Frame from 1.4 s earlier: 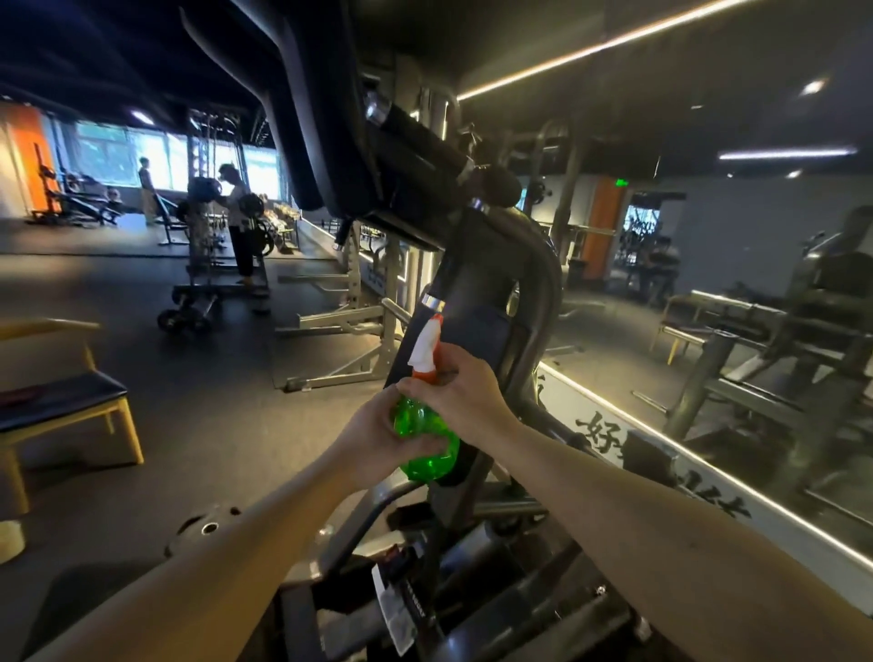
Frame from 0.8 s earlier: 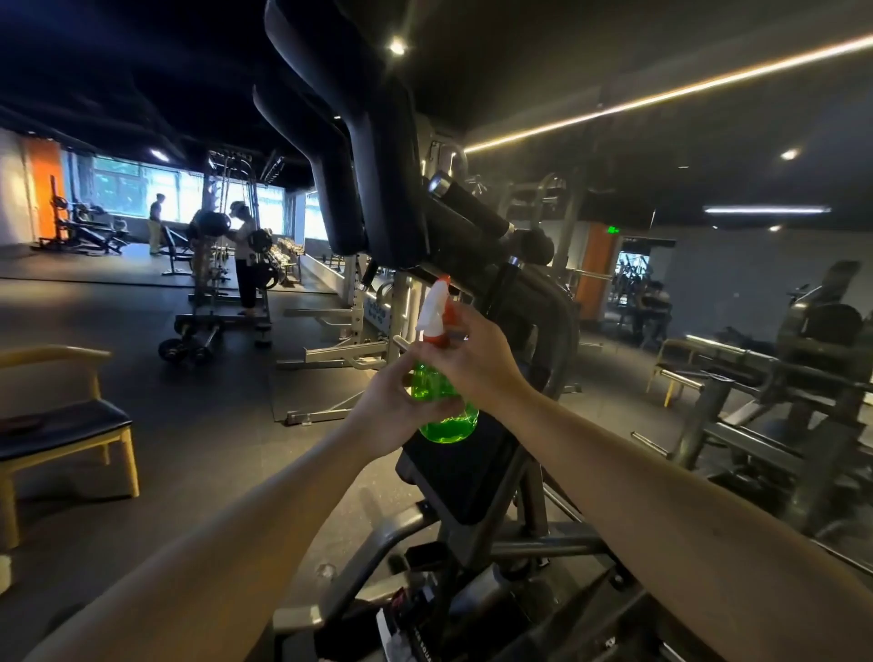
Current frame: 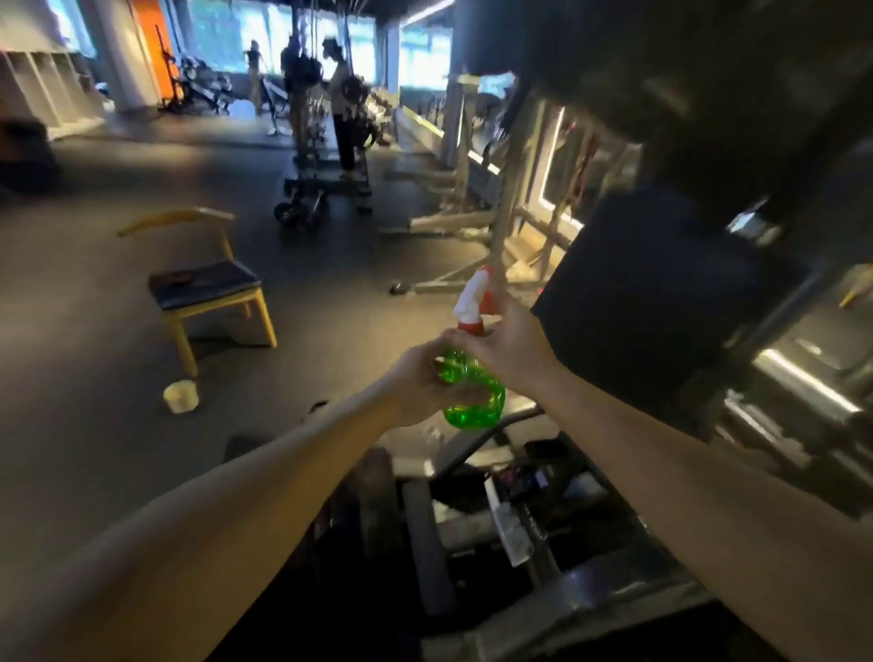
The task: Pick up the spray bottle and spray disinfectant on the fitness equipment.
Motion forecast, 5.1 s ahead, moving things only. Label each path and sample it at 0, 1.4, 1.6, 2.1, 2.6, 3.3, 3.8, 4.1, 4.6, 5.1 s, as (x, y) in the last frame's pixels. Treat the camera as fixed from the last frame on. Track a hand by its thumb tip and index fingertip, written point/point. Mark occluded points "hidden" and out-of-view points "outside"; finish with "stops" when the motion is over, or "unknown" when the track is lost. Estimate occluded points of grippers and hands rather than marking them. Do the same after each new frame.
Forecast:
green spray bottle with white and red nozzle: (471, 369) (333, 322) (384, 244) (390, 171) (321, 6) (266, 40) outside (347, 52) (372, 150) (396, 158)
left hand: (484, 397)/(477, 350) (327, 363)/(366, 337) (380, 281)/(416, 251) (365, 191)/(415, 189) (280, 27)/outside (248, 64)/(292, 41) (299, 1)/outside (335, 59)/(375, 52) (349, 148)/(393, 156) (392, 165)/(404, 161)
right hand: (445, 333)/(465, 306) (323, 278)/(349, 260) (362, 183)/(410, 152) (388, 116)/(416, 118) outside outside outside (337, 20)/(349, 6) (376, 125)/(392, 122) (395, 134)/(412, 133)

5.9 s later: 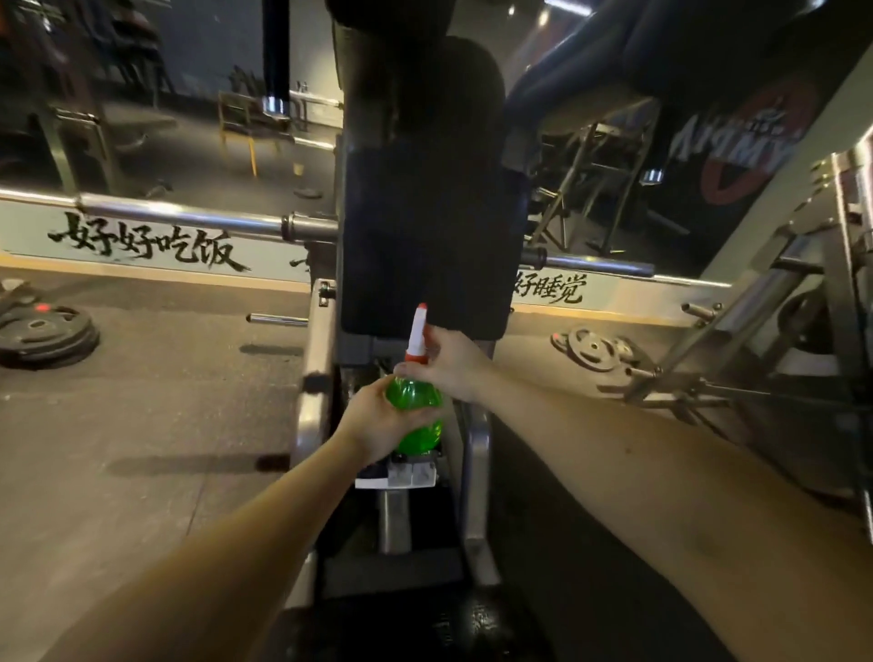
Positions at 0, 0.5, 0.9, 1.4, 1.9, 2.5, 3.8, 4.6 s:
green spray bottle with white and red nozzle: (416, 396) (458, 338) (470, 233) (478, 222) (413, 273) (478, 320) (434, 517) (390, 661)
left hand: (441, 417)/(421, 394) (485, 354)/(460, 335) (494, 241)/(468, 233) (493, 232)/(476, 226) (433, 283)/(416, 270) (497, 328)/(477, 321) (451, 537)/(433, 516) outside/(390, 661)
right hand: (390, 372)/(406, 347) (436, 300)/(450, 270) (457, 191)/(463, 180) (471, 188)/(472, 186) (399, 247)/(400, 239) (465, 291)/(469, 291) (428, 493)/(431, 484) (382, 617)/(390, 612)

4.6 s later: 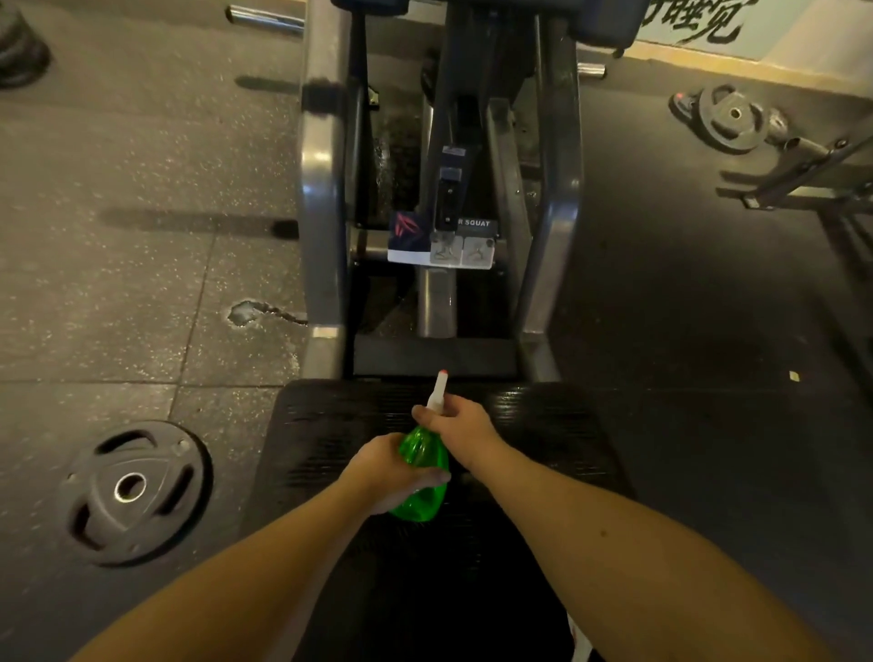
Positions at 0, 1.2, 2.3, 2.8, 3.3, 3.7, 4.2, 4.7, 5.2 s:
green spray bottle with white and red nozzle: (424, 460) (411, 494) outside outside outside outside outside outside outside
left hand: (446, 477)/(424, 458) (435, 511)/(408, 492) outside outside outside outside outside outside outside
right hand: (414, 408)/(426, 402) (400, 450)/(407, 444) outside outside outside outside outside outside outside

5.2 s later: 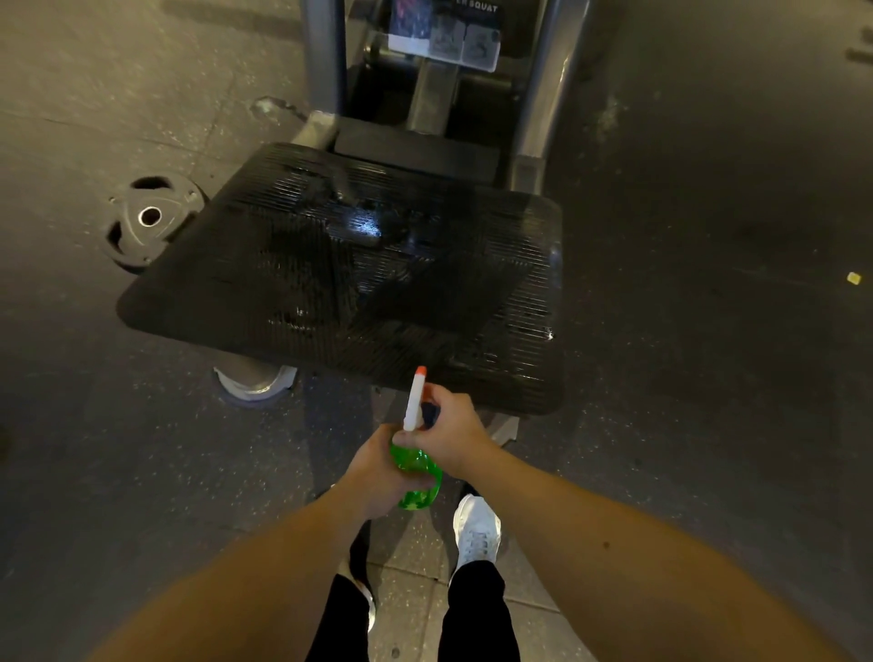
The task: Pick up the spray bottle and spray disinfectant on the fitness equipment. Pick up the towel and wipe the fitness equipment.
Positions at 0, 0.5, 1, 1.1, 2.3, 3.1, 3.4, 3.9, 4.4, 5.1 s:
green spray bottle with white and red nozzle: (415, 457) (393, 466) (388, 468) (398, 475) (466, 503) (19, 528) outside outside outside outside
left hand: (434, 483)/(411, 435) (406, 493)/(383, 449) (398, 496)/(385, 447) (407, 505)/(397, 454) (484, 540)/(457, 487) outside outside outside outside outside
right hand: (385, 442)/(413, 390) (359, 450)/(387, 400) (361, 450)/(391, 414) (376, 456)/(403, 429) (440, 489)/(456, 458) outside outside outside outside outside

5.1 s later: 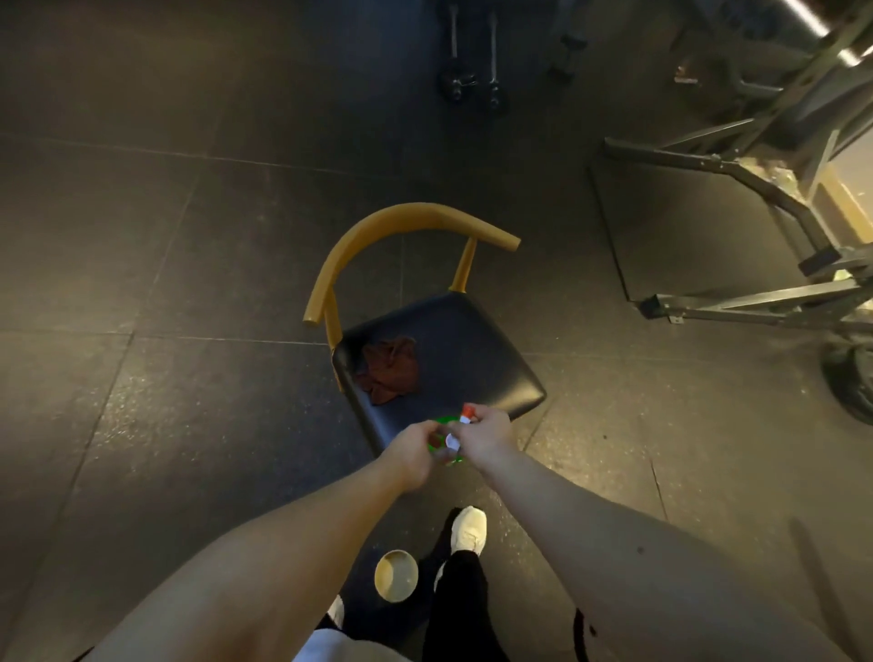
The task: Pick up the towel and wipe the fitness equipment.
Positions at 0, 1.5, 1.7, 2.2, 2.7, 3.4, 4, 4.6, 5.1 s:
green spray bottle with white and red nozzle: (452, 440) (457, 376) (457, 376) (457, 376) (457, 376) hidden hidden hidden hidden
dark reddish-brown towel: (387, 370) (394, 362) (393, 372) (432, 429) outside outside outside outside outside
left hand: (455, 452)/(449, 437) (386, 383)/(377, 365) (387, 386)/(382, 382) (426, 434)/(433, 414) (605, 641)/(601, 630) outside outside outside outside
right hand: (448, 423)/(461, 412) (402, 378)/(418, 385) (402, 384)/(406, 387) (454, 419)/(458, 422) outside outside outside unknown

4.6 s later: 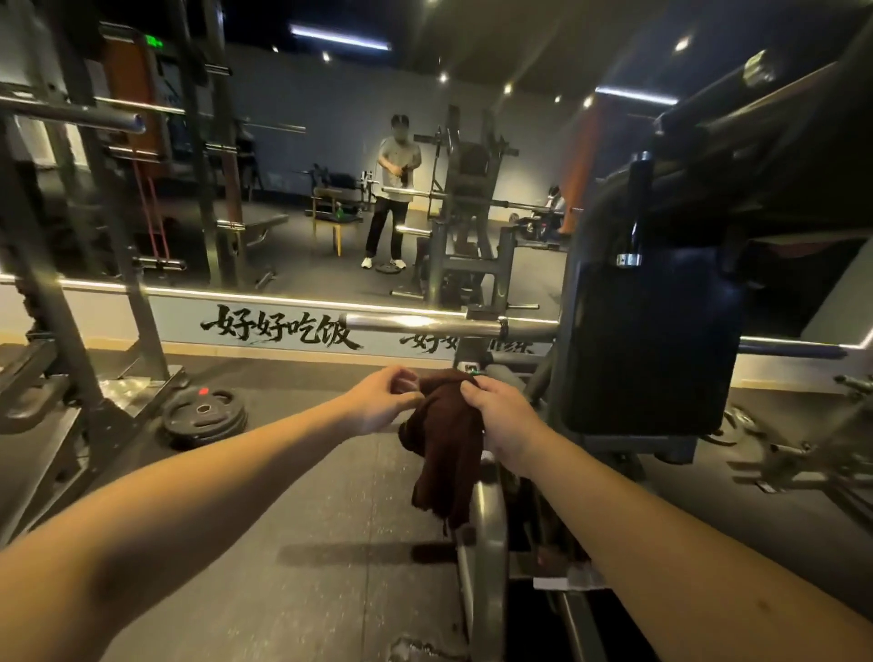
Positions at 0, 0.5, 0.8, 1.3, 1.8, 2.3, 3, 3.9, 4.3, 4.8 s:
dark reddish-brown towel: (445, 442) (425, 352) (441, 354) (484, 340) (462, 367) (447, 371) (438, 401) (434, 418) (442, 400) (464, 373)
left hand: (424, 401)/(419, 385) (408, 326)/(425, 350) (438, 308)/(447, 320) (481, 304)/(470, 315) (524, 285)/(529, 289) (451, 323)/(493, 312) (419, 333)/(439, 355) (423, 358)/(425, 353) (421, 356)/(434, 354) (460, 324)/(452, 336)
right hand: (464, 387)/(450, 385) (459, 324)/(445, 327) (479, 321)/(473, 324) (537, 316)/(524, 313) (510, 388)/(521, 378) (496, 350)/(480, 344) (505, 384)/(527, 368) (496, 420)/(513, 427) (478, 411)/(477, 413) (501, 366)/(497, 382)

